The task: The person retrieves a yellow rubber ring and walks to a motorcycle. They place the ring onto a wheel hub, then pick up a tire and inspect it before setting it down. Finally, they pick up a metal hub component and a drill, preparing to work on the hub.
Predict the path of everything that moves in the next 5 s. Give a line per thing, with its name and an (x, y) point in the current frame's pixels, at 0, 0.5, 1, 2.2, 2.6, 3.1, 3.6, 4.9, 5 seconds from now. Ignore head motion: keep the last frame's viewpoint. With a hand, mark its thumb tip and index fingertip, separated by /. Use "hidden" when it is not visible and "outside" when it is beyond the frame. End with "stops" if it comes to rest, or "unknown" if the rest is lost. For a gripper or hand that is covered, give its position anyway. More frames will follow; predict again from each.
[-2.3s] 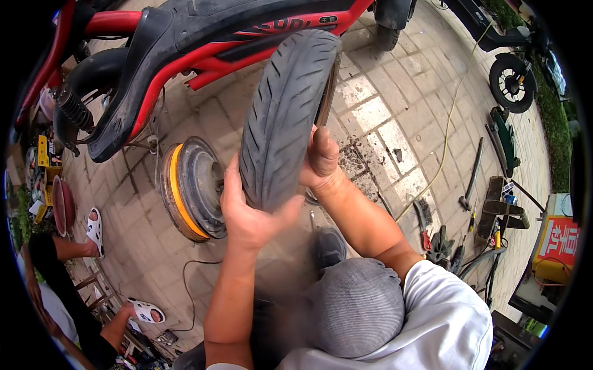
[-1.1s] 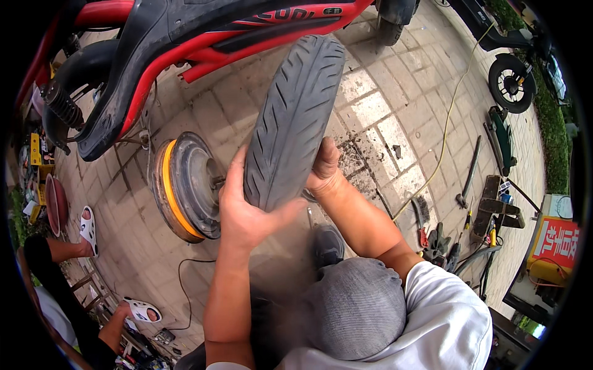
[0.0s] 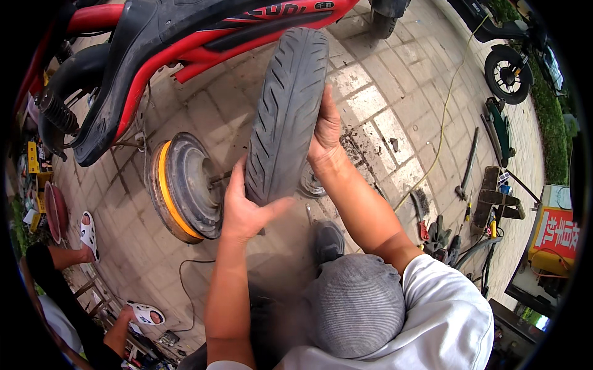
black rubber tire: (287, 116) (282, 123) (272, 123) (276, 122) (274, 122) (270, 121) (269, 120) (277, 140) (282, 135)
left hand: (291, 202)/(255, 150) (296, 194)/(261, 147) (290, 198)/(247, 143) (287, 191)/(247, 140) stops
right hand: (335, 85)/(290, 75) (334, 76)/(291, 69) (338, 74)/(280, 66) (314, 108)/(271, 97) (310, 105)/(267, 98) (307, 104)/(264, 98) (305, 104)/(264, 96) (319, 132)/(268, 116) (323, 111)/(275, 101)

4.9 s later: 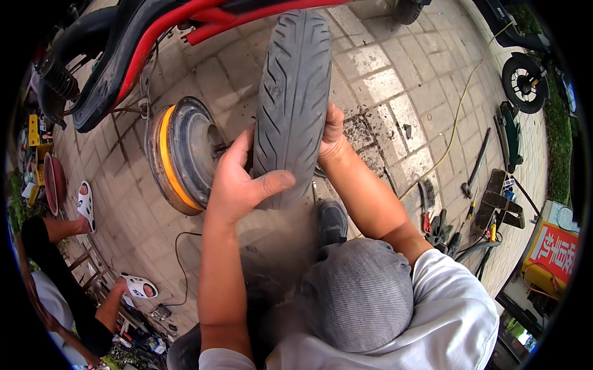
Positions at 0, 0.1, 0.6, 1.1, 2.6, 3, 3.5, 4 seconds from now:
black rubber tire: (293, 106) (298, 103) (296, 102) (285, 91) (274, 98) (295, 108) (284, 102) (286, 108)
left hand: (296, 183)/(274, 124) (297, 196)/(273, 131) (297, 190)/(274, 128) (284, 178)/(265, 125) (275, 163)/(252, 105) (277, 184)/(255, 119) (267, 157)/(247, 106) (267, 163)/(250, 113)
right hand: (340, 103)/(285, 81) (346, 82)/(293, 66) (338, 88)/(287, 73) (314, 145)/(265, 119) (314, 133)/(267, 113) (355, 74)/(311, 52) (312, 150)/(257, 116) (322, 117)/(269, 93)

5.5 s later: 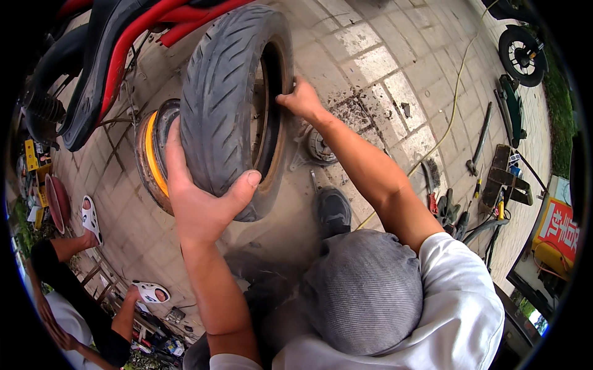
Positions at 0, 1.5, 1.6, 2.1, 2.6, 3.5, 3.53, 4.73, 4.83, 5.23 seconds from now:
black rubber tire: (236, 111) (255, 72) (224, 79) (275, 71) (273, 65) (279, 52) stops
round metal drum brake plate: (322, 145) (322, 145) (322, 145) (322, 145) (322, 145) (334, 168) (327, 168) (311, 144) (304, 146) (294, 141)
metal tire lever: (314, 182) (314, 182) (314, 182) (393, 163) (400, 163) (419, 176) stops
left hand: (257, 175)/(182, 117) (189, 127)/(139, 68) (181, 130)/(116, 83) (276, 89)/(213, 47) (278, 67)/(212, 31) (297, 196)/(287, 171) (296, 196)/(287, 170) (292, 154)/(292, 176) (290, 157)/(293, 176) (282, 156)/(288, 171)
right hand: (281, 97)/(292, 82) (391, 107)/(385, 114) (350, 159)/(360, 159) (405, 131)/(412, 146) (364, 125)/(372, 118) (345, 136)/(347, 142) (349, 140)/(351, 149) (337, 154)/(343, 155) (328, 155)/(333, 155) (324, 140)/(331, 145)

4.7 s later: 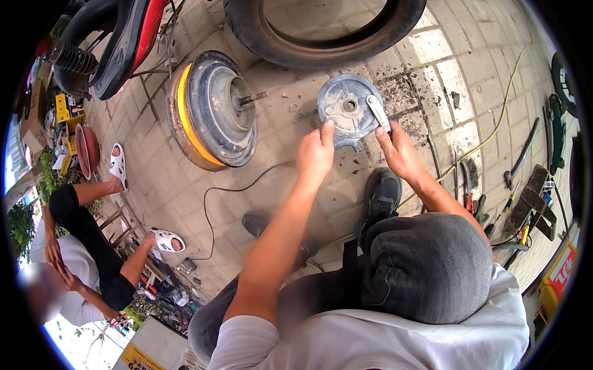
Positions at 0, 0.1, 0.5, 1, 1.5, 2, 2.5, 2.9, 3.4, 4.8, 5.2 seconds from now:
round metal drum brake plate: (350, 108) (343, 109) (333, 102) (339, 107) (348, 99) (343, 95) hidden hidden hidden outside outside
teal multimeter with leads: hidden hidden hidden hidden hidden hidden hidden (294, 337) (294, 337) (294, 337) (295, 320)
left hand: (330, 120)/(327, 143) (328, 123)/(328, 144) (319, 121)/(323, 138) (324, 131)/(308, 146) (322, 119)/(310, 137) (311, 114)/(306, 133) (263, 155)/(305, 145) unknown
right hand: (377, 128)/(383, 131) (367, 128)/(373, 130) (365, 111)/(373, 118) (369, 103)/(381, 89) (361, 123)/(374, 124) (375, 124)/(378, 123) (314, 320)/(383, 222) unknown

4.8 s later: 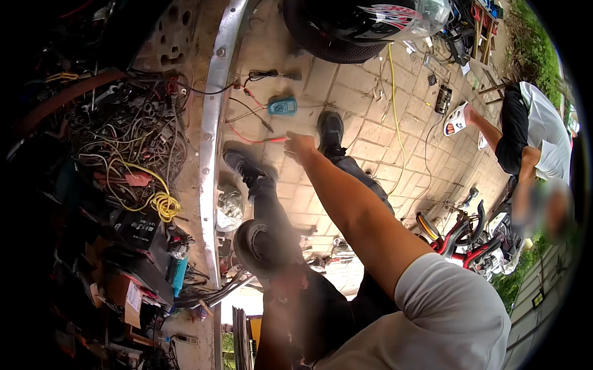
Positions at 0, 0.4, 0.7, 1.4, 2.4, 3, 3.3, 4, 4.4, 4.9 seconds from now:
round metal drum brake plate: (258, 245) (238, 263) (221, 279) (174, 319) (160, 329) (149, 322) (236, 238) (278, 203) (147, 162) (152, 158)
teal multimeter with leads: (283, 106) (294, 103) (301, 99) hidden hidden hidden hidden hidden hidden hidden
black power cord: (264, 75) (264, 75) (264, 75) (264, 75) (264, 75) (264, 75) (264, 75) (294, 79) (216, 193) (197, 246)
right hand: (285, 132)/(285, 136) (279, 95)/(284, 110) (295, 116)/(308, 104) unknown

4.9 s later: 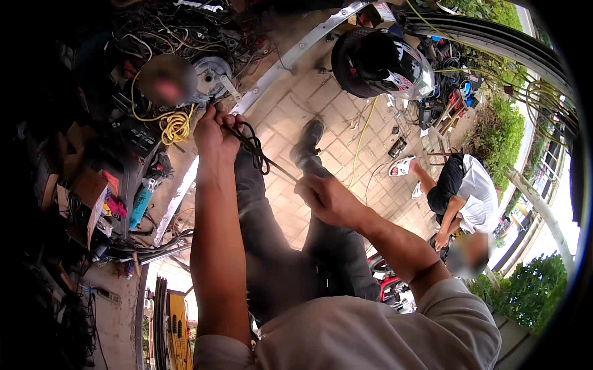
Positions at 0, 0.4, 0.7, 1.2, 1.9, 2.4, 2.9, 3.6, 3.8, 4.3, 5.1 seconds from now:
round metal drum brake plate: (209, 79) (209, 79) (209, 79) (209, 79) (209, 79) (209, 79) (209, 79) (205, 79) (190, 79) (298, 160) (519, 144)
black power cord: (255, 150) (298, 226) (369, 225) hidden hidden hidden hidden hidden hidden hidden hidden
left hand: (211, 106)/(220, 107) (111, 106)/(123, 106) (50, 59)/(64, 49) unknown
right hand: (301, 190)/(303, 191) (408, 281)/(407, 278) (451, 278)/(451, 276) (543, 268)/(544, 268) unknown

